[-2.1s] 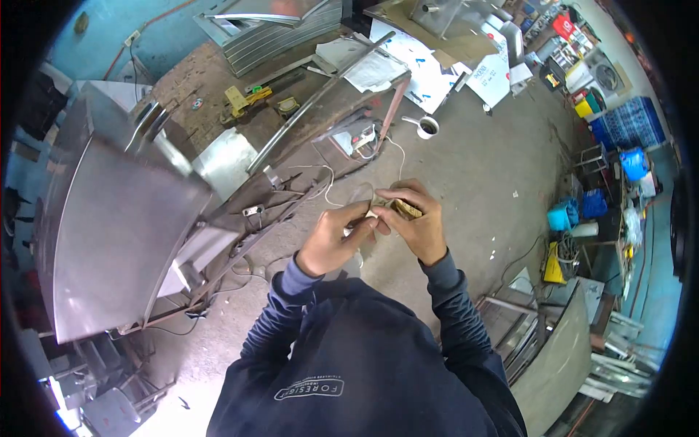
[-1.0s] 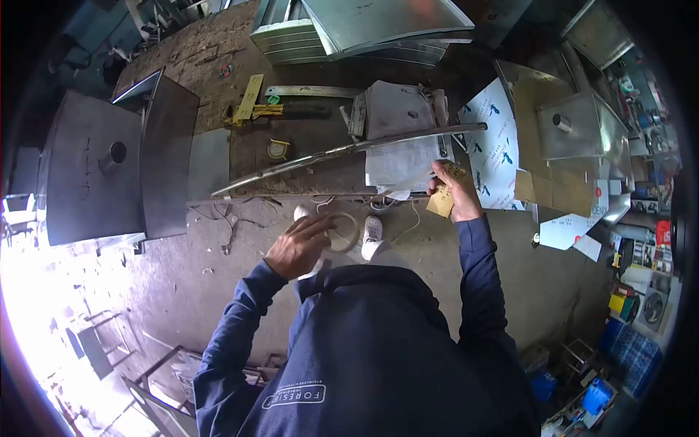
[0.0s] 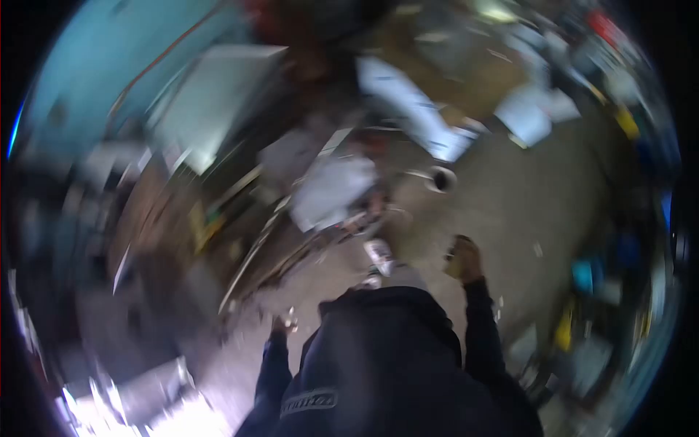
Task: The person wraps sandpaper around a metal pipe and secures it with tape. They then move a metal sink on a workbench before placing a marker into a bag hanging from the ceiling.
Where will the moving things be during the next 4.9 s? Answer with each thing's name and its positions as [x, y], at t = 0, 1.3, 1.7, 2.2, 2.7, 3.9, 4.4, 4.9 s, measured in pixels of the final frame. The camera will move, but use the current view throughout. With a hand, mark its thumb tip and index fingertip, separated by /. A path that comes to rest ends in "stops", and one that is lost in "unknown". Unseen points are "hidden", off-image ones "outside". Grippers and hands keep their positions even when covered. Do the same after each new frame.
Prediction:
cream masking tape roll: hidden hidden [653, 289] [653, 289] [653, 289] [638, 336] [637, 319] [610, 347]
sandpaper piece, black with yellow back: [454, 262] outside [500, 401] [550, 384] [586, 366] [620, 317] [640, 301] [614, 323]
left hand: [299, 323]/[291, 318] [464, 333]/[464, 325] [503, 296]/[501, 291] [596, 273]/[595, 267] [641, 277]/[641, 275] [637, 333]/[637, 332] [629, 330]/[633, 318] [617, 346]/[610, 352]
right hand: [457, 239]/[453, 234] outside [504, 396]/[508, 395] [497, 365]/[493, 366] [589, 362]/[588, 363] [621, 320]/[617, 323] [641, 308]/[636, 314] [611, 332]/[610, 337]

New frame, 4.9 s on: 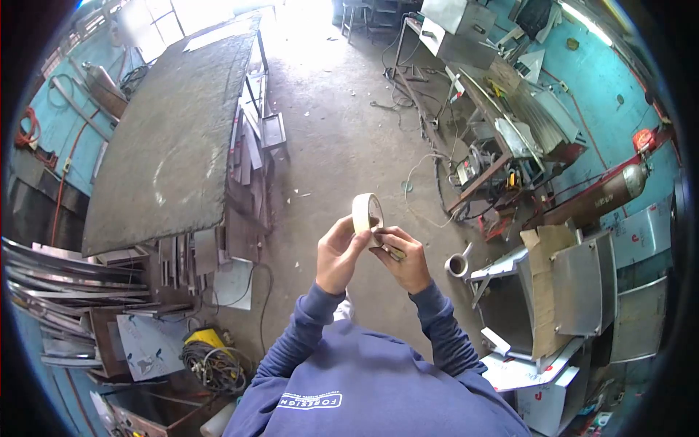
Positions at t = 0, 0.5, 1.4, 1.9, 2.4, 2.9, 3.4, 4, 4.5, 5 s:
cream masking tape roll: [368, 220] [385, 134] [407, 77] [397, 73] [391, 71] [392, 75] [395, 66] [404, 69] [454, 56] [477, 58]
sandpaper piece, black with yellow back: [393, 251] [414, 135] [426, 76] [413, 72] [411, 70] [413, 75] [418, 65] [429, 69] [465, 52] [503, 57]
left hand: [364, 228]/[363, 212] [390, 143]/[390, 134] [410, 80]/[409, 82] [400, 74]/[399, 76] [394, 74]/[393, 75] [395, 73]/[394, 73] [396, 67]/[394, 69] [404, 79]/[405, 75] [417, 64]/[424, 62] [478, 65]/[490, 93]
right hand: [374, 246]/[375, 233] [399, 134]/[399, 123] [417, 76]/[414, 73] [404, 70]/[406, 68] [399, 69]/[397, 64] [401, 70]/[401, 72] [404, 63]/[404, 60] [417, 66]/[417, 70] [456, 51]/[457, 50] [496, 59]/[496, 57]

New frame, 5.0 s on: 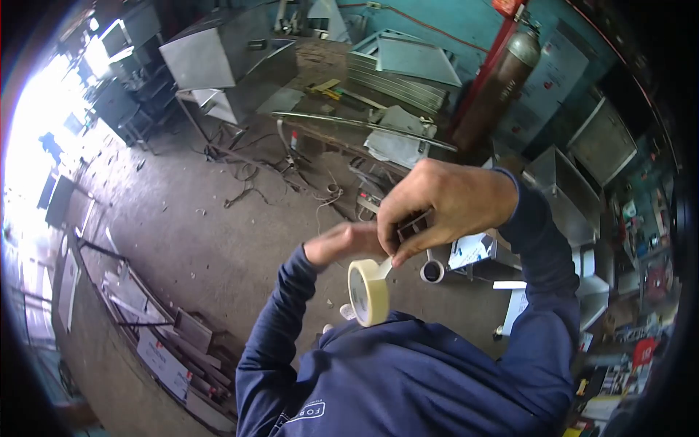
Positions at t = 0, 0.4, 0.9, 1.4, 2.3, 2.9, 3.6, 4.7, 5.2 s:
cream masking tape roll: [368, 292] [403, 247] [401, 150] [394, 153] stops
sandpaper piece, black with yellow back: [412, 226] [472, 193] [475, 199] [444, 164] [410, 171] [438, 157] [460, 159] [448, 169] [447, 167]
long steel pipe: [366, 125] [366, 125] [366, 125] [366, 125] [387, 126] [401, 134] [428, 118] [420, 129] [423, 128]
left hand: [346, 226]/[390, 232] [389, 234]/[400, 236] [405, 157]/[406, 151] [422, 149]/[421, 146] [407, 170]/[405, 171] [435, 156]/[432, 155] [452, 149]/[453, 138] [444, 161]/[442, 163] [445, 163]/[444, 162]
right hand: [405, 262]/[398, 244] [452, 218]/[451, 192] [470, 186]/[472, 183] [444, 158]/[445, 157] [439, 143]/[440, 130] [460, 158]/[461, 154] [466, 158]/[463, 160] [458, 150]/[457, 145] [458, 151]/[458, 143]

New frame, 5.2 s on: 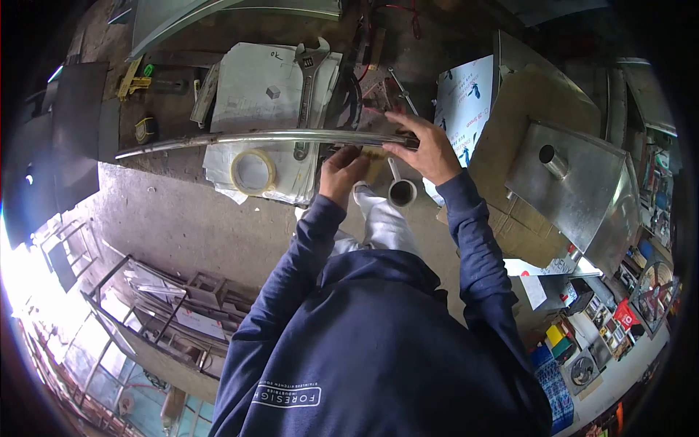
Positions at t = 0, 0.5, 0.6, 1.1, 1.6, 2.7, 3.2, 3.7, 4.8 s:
sandpaper piece, black with yellow back: [369, 162] [368, 168] [380, 167] [377, 118] [380, 125] [373, 136] [374, 141] [377, 148] [379, 151]
long steel pipe: [273, 135] [289, 140] [289, 140] [289, 140] [289, 140] [337, 151] [338, 154] [345, 153] [342, 148]
left hand: [363, 155]/[364, 144] [377, 175]/[383, 157] [371, 146]/[379, 136] [378, 120]/[376, 119] [377, 129]/[382, 118] [367, 142]/[385, 133] [368, 145]/[388, 136] [373, 140]/[378, 136] [377, 151]/[385, 138]
right hand: [389, 142]/[392, 114] [389, 181]/[389, 170] [396, 172]/[392, 161] [384, 162]/[382, 147] [384, 151]/[385, 142] [383, 138]/[385, 133] [384, 143]/[385, 136] [385, 147]/[389, 147] [378, 164]/[380, 158]

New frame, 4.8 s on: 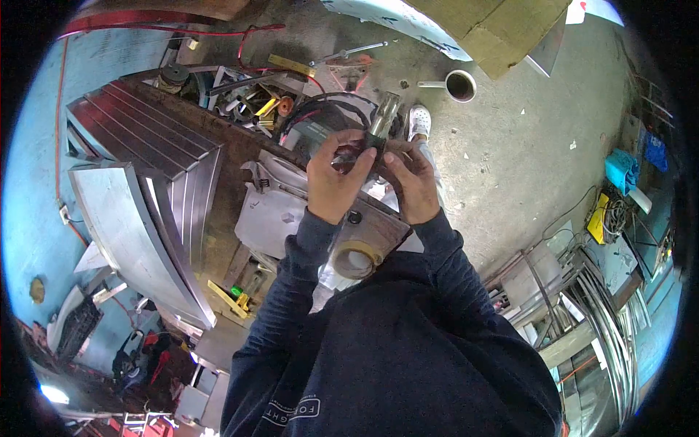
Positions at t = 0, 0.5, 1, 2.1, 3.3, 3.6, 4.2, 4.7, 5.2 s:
sandpaper piece, black with yellow back: [372, 145] [371, 147] [370, 148] outside outside outside outside outside outside
long steel pipe: [349, 197] [347, 204] [346, 209] outside outside outside outside stops
left hand: [371, 151]/[359, 133] [367, 152]/[361, 142] [366, 156]/[359, 144] outside outside outside outside outside outside
right hand: [388, 153]/[384, 142] [383, 152]/[382, 143] [377, 144]/[374, 129] outside outside outside outside outside outside

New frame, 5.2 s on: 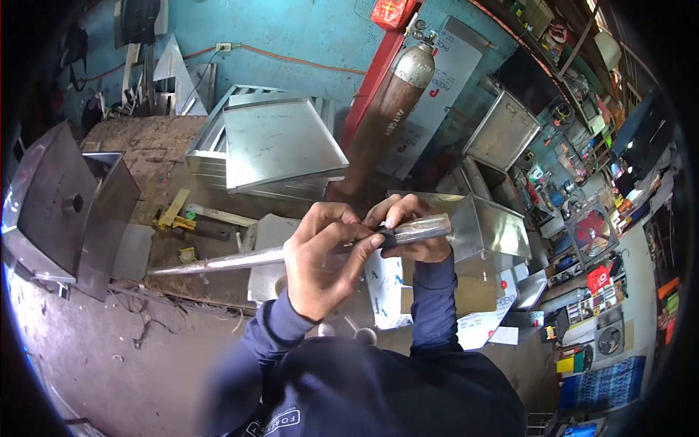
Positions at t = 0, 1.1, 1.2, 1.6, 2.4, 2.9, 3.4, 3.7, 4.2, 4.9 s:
sandpaper piece, black with yellow back: [384, 237] [387, 232] [388, 232] [388, 238] [371, 181] [361, 107] [352, 106] [352, 103] [356, 108] [370, 154]
long steel pipe: [291, 253] [291, 248] [292, 248] [293, 250] [291, 213] [297, 150] [257, 154] [271, 165] [275, 174] [270, 218]
left hand: [375, 239]/[367, 229] [378, 236]/[372, 223] [378, 236]/[372, 223] [381, 239]/[364, 228] [375, 194]/[357, 176] [348, 112]/[349, 135] [338, 108]/[350, 134] [344, 108]/[340, 132] [337, 107]/[342, 139] [348, 146]/[368, 161]
right hand: [383, 254]/[389, 219] [388, 245]/[396, 212] [388, 247]/[397, 215] [393, 249]/[399, 221] [390, 200]/[372, 155] [384, 111]/[352, 84] [370, 108]/[351, 77] [361, 103]/[354, 73] [378, 108]/[357, 77] [369, 160]/[366, 110]

